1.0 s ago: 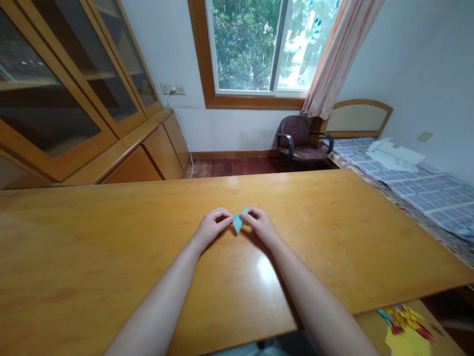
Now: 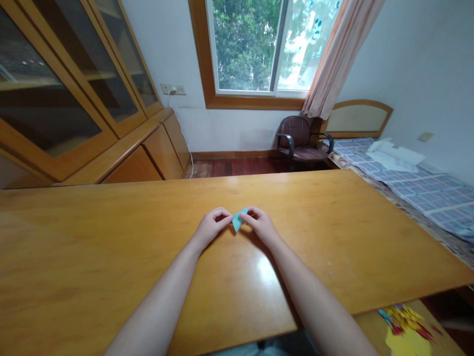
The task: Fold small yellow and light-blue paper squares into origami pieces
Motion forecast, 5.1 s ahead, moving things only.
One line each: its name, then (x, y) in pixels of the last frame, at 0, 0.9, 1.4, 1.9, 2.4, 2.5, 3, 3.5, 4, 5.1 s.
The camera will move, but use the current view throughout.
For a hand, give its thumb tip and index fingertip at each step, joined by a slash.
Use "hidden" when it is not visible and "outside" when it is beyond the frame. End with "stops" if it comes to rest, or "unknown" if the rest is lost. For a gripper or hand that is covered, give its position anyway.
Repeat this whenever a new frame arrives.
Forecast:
light-blue folded paper: (238, 221) (238, 220) (238, 218) (238, 214) (238, 215) (239, 214) (239, 214) (238, 213) (236, 211) (228, 204)
left hand: (233, 218)/(232, 222) (232, 218)/(231, 222) (232, 217)/(231, 222) (231, 216)/(230, 221) (232, 216)/(231, 221) (232, 217)/(231, 220) (232, 217)/(231, 219) (231, 216)/(231, 219) (229, 213)/(229, 217) (221, 207)/(221, 210)

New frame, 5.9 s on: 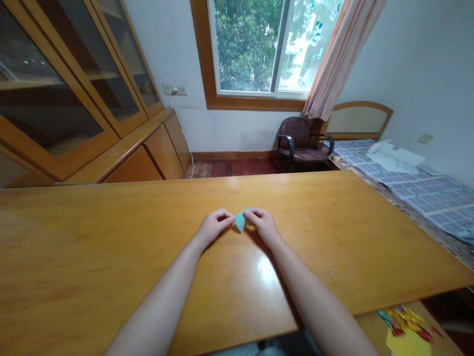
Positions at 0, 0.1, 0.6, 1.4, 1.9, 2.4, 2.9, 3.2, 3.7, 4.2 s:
left hand: (236, 218)/(233, 224) (236, 219)/(233, 224) (234, 219)/(233, 223) (235, 220)/(233, 224) (234, 218)/(233, 222) (233, 216)/(232, 219) (232, 217)/(235, 212) stops

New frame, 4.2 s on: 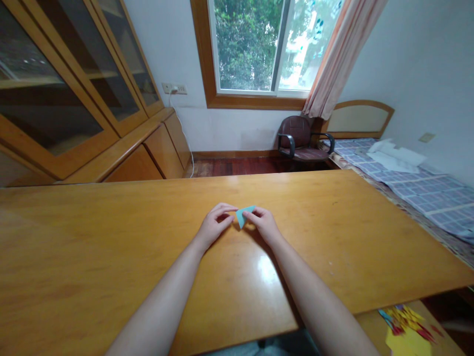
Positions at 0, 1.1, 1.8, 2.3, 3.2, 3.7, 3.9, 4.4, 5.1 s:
light-blue folded paper: (243, 215) (241, 218) (237, 226) (234, 226) (229, 213) (238, 217) (236, 222) (241, 217) (239, 217)
left hand: (234, 217)/(238, 212) (235, 218)/(234, 219) (236, 216)/(235, 217) (233, 214)/(232, 218) (222, 205)/(221, 206) (231, 212)/(231, 214) (236, 216)/(235, 219) stops
right hand: (244, 213)/(242, 215) (244, 213)/(243, 217) (238, 219)/(238, 222) (237, 221)/(238, 225) (240, 215)/(239, 216) (244, 213)/(244, 216) (240, 217)/(240, 221) (248, 211)/(248, 215) (246, 213)/(245, 217)

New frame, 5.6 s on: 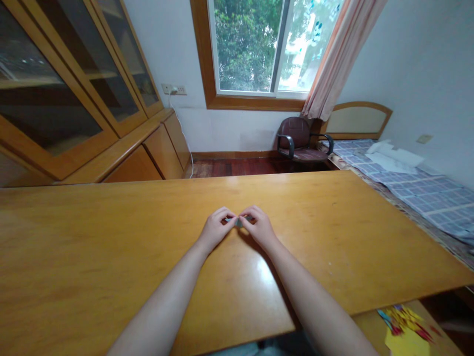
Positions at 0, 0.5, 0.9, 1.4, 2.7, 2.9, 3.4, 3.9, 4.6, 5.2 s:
left hand: (236, 218)/(236, 223) (234, 217)/(234, 222) (229, 213)/(230, 217) (229, 212)/(229, 216) (224, 209)/(224, 210) (226, 210)/(229, 210) (235, 220)/(236, 208) stops
right hand: (241, 218)/(240, 220) (243, 217)/(243, 220) (255, 208)/(254, 211) (250, 207)/(243, 213) (253, 207)/(252, 212) (250, 208)/(249, 212) (249, 208)/(247, 212) (248, 208)/(247, 213) stops

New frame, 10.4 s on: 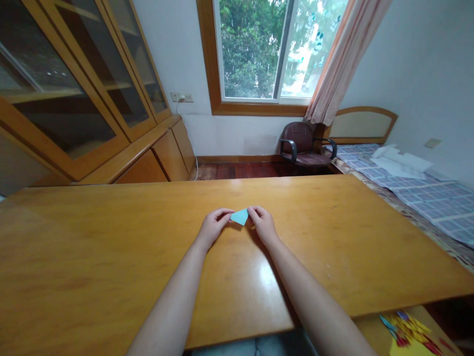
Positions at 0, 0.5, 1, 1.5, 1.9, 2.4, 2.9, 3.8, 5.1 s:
left hand: (231, 215)/(234, 214) (232, 216)/(235, 213) (238, 222)/(239, 213) (238, 221)/(239, 215) (238, 221)/(239, 216) (238, 220)/(239, 215) (231, 213)/(231, 216) (235, 217)/(234, 220) (229, 212)/(229, 215)

